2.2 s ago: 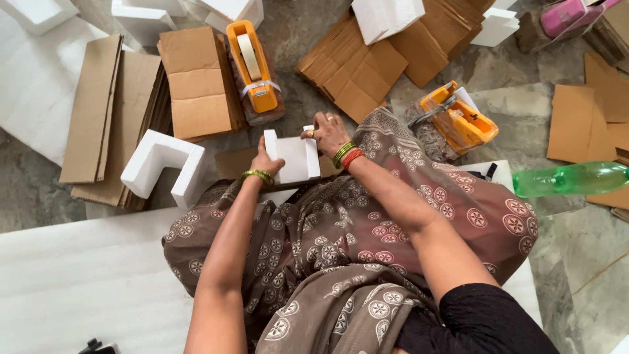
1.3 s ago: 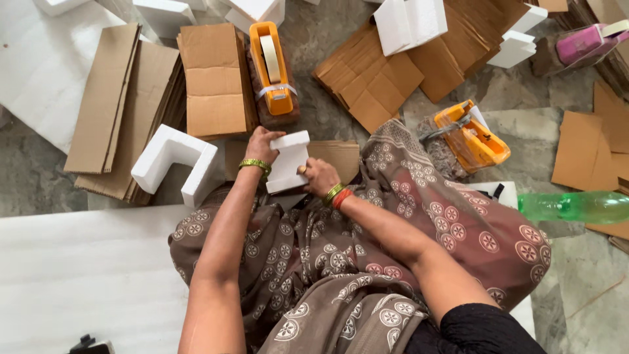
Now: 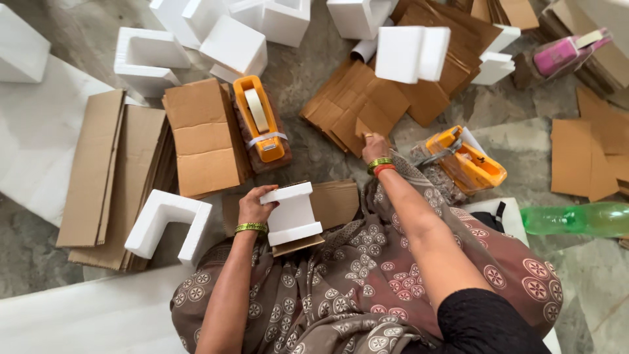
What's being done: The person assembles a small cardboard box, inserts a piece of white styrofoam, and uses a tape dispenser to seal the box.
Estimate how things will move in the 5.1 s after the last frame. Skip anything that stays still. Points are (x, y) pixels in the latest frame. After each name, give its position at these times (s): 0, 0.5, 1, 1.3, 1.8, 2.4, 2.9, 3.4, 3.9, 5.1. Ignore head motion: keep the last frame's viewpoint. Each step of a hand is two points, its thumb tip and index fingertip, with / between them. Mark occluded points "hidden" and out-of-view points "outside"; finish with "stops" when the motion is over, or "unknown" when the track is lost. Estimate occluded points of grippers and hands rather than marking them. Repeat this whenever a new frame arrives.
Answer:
white U-shaped styrofoam piece: (292, 213) (270, 225) (274, 231) (284, 241) (283, 230) (287, 219) (290, 216) (293, 214) (289, 217) (286, 215)
small creased brown cardboard sheet: (371, 118) (275, 207) (287, 225) (289, 218) (287, 220) (280, 229) (287, 228) (289, 224) (283, 227) (272, 226)
long tan cardboard strip: (298, 245) (286, 249) (293, 252) (295, 256) (290, 259) (282, 257) (284, 253) (298, 243) (295, 247) (296, 256)
left hand: (277, 204)/(275, 185) (273, 205)/(268, 187) (269, 213)/(272, 193) (280, 210)/(274, 193) (279, 202)/(278, 192) (280, 203)/(275, 190) (286, 204)/(279, 187) (281, 202)/(280, 187) (263, 204)/(273, 189) (265, 203)/(272, 188)
right hand: (366, 135)/(366, 134) (299, 242)/(286, 232) (296, 240)/(289, 232) (294, 231)/(288, 222) (281, 224)/(275, 219) (293, 252)/(289, 238) (296, 244)/(286, 228) (304, 189)/(298, 178) (298, 195)/(302, 169) (297, 172)/(299, 173)

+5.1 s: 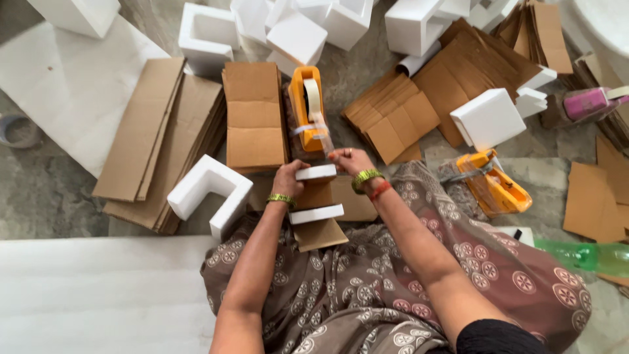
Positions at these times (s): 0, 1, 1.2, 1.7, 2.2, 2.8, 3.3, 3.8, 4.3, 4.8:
white U-shaped styrofoam piece: (316, 194) (317, 196) (316, 196) (318, 198) (317, 199) (329, 198) (334, 197) stops
small creased brown cardboard sheet: (316, 194) (316, 196) (315, 196) (317, 198) (316, 199) (325, 198) (319, 203) (320, 199) (332, 199) (333, 198)
long tan cardboard strip: (319, 234) (321, 236) (320, 236) (320, 237) (317, 235) (325, 236) (328, 236) (327, 235) (331, 239) (334, 237)
left hand: (298, 179)/(307, 166) (297, 183)/(312, 167) (296, 184)/(311, 168) (297, 187)/(312, 170) (300, 186)/(305, 171) (308, 186)/(317, 168) (313, 183)/(322, 167) (320, 184)/(321, 168) (322, 186)/(318, 171) (312, 182)/(311, 168)
right hand: (332, 156)/(332, 158) (327, 188)/(334, 179) (328, 185)/(337, 178) (317, 150)/(316, 152) (322, 178)/(329, 178) (310, 129)/(316, 136) (321, 192)/(321, 195) (324, 191)/(324, 183) (314, 145)/(314, 148) (308, 168)/(317, 154)

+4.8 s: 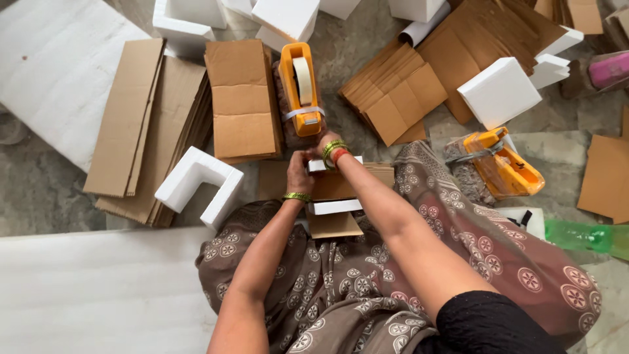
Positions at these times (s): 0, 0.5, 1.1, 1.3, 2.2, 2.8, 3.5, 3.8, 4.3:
white U-shaped styrofoam piece: (334, 186) (333, 184) (331, 179) (335, 170) (313, 184) (310, 183) (314, 186) (316, 184) (315, 191)
small creased brown cardboard sheet: (332, 186) (331, 184) (330, 179) (337, 167) (312, 185) (310, 185) (312, 188) (315, 185) (315, 191)
long tan cardboard strip: (334, 225) (336, 221) (328, 213) (326, 195) (291, 201) (295, 198) (293, 200) stops
left hand: (310, 170)/(308, 155) (308, 172)/(312, 157) (309, 169)/(291, 164) (309, 159)/(296, 165) (294, 170)/(306, 151) (297, 169)/(310, 151) (300, 171)/(312, 153) (301, 170)/(314, 154) (300, 175)/(313, 157)
right hand: (306, 154)/(316, 138) (325, 170)/(331, 148) (338, 168)/(336, 148) (346, 159)/(350, 143) (320, 164)/(313, 139) (309, 109)/(317, 113) (328, 180)/(329, 180) (325, 168)/(332, 163) (318, 135)/(320, 137)

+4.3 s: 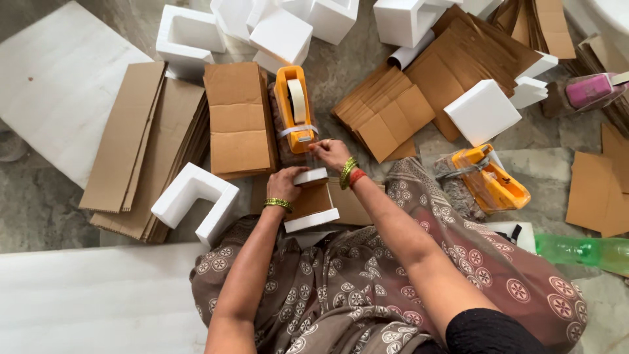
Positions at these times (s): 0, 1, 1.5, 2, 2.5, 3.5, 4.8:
white U-shaped styrofoam piece: (311, 200) (321, 199) (324, 194) (327, 199) (326, 197) (330, 196) (323, 185)
small creased brown cardboard sheet: (311, 200) (317, 200) (320, 196) (313, 204) (316, 200) (327, 196) (322, 195)
left hand: (296, 184)/(309, 167) (305, 187)/(308, 172) (308, 183)/(314, 168) (306, 187)/(315, 169) (313, 183)/(316, 169) (303, 183)/(301, 168) (308, 181)/(306, 166)
right hand: (314, 146)/(316, 148) (323, 133)/(331, 135) (321, 171)/(321, 175) (315, 192)/(316, 188) (325, 190)/(325, 192) (304, 166)/(315, 148) (310, 121)/(315, 121)

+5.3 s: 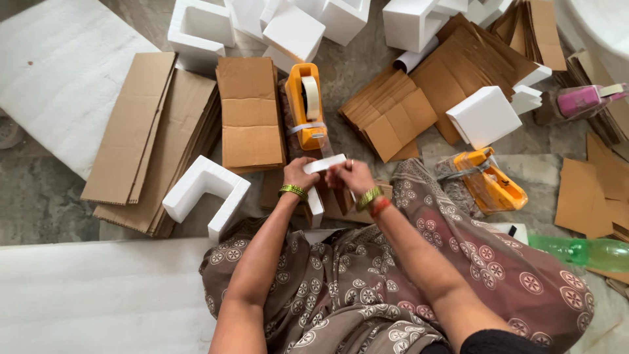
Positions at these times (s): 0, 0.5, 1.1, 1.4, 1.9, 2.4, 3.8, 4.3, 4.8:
white U-shaped styrofoam piece: (325, 178) (332, 176) (326, 184) (325, 184) (327, 194) (324, 193) hidden hidden hidden
white U-shaped styrofoam piece: (207, 189) (207, 189) (207, 189) (207, 189) (207, 189) (207, 189) (246, 204) (199, 193) (333, 182)
small creased brown cardboard sheet: (331, 195) (329, 181) (325, 189) (326, 193) (326, 204) (324, 204) hidden hidden hidden
long tan cardboard strip: (308, 209) (308, 210) (298, 215) (300, 216) (302, 221) (298, 220) hidden hidden hidden
left hand: (316, 176)/(314, 162) (316, 174)/(314, 160) (310, 178)/(311, 164) (310, 180)/(306, 166) (312, 184)/(309, 170) (313, 186)/(310, 173) (279, 215)/(279, 207) (244, 217)/(243, 212) (337, 224)/(341, 221)
right hand: (337, 168)/(333, 172) (333, 190)/(329, 188) (328, 213)/(328, 207) (320, 149)/(323, 150) (308, 165)/(317, 159) (323, 160)/(327, 157) (319, 203)/(309, 146) (324, 183)/(326, 124) (344, 182)/(353, 140)

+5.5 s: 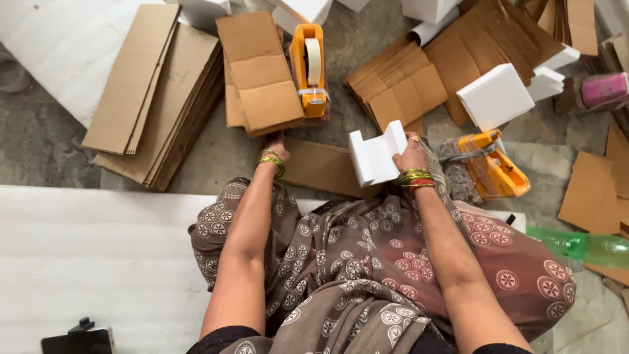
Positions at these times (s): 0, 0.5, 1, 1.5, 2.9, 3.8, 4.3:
white U-shaped styrofoam piece: (378, 155) (364, 167) (344, 164) (344, 165) (339, 166) (333, 158) (330, 159)
long tan cardboard strip: (326, 167) (317, 162) (303, 161) (301, 161) (321, 149) (296, 152) (292, 152)
stack of creased brown cardboard sheets: (259, 73) (237, 66) stops
left hand: (286, 154)/(284, 135) (283, 158)/(273, 147) (268, 152)/(261, 138) (270, 157)/(264, 139) (330, 171)/(307, 150) (282, 154)/(278, 143) (282, 156)/(279, 146)
right hand: (396, 155)/(409, 134) (379, 168)/(399, 145) (359, 166)/(376, 141) (359, 167)/(375, 142) (347, 162)/(360, 150) stops

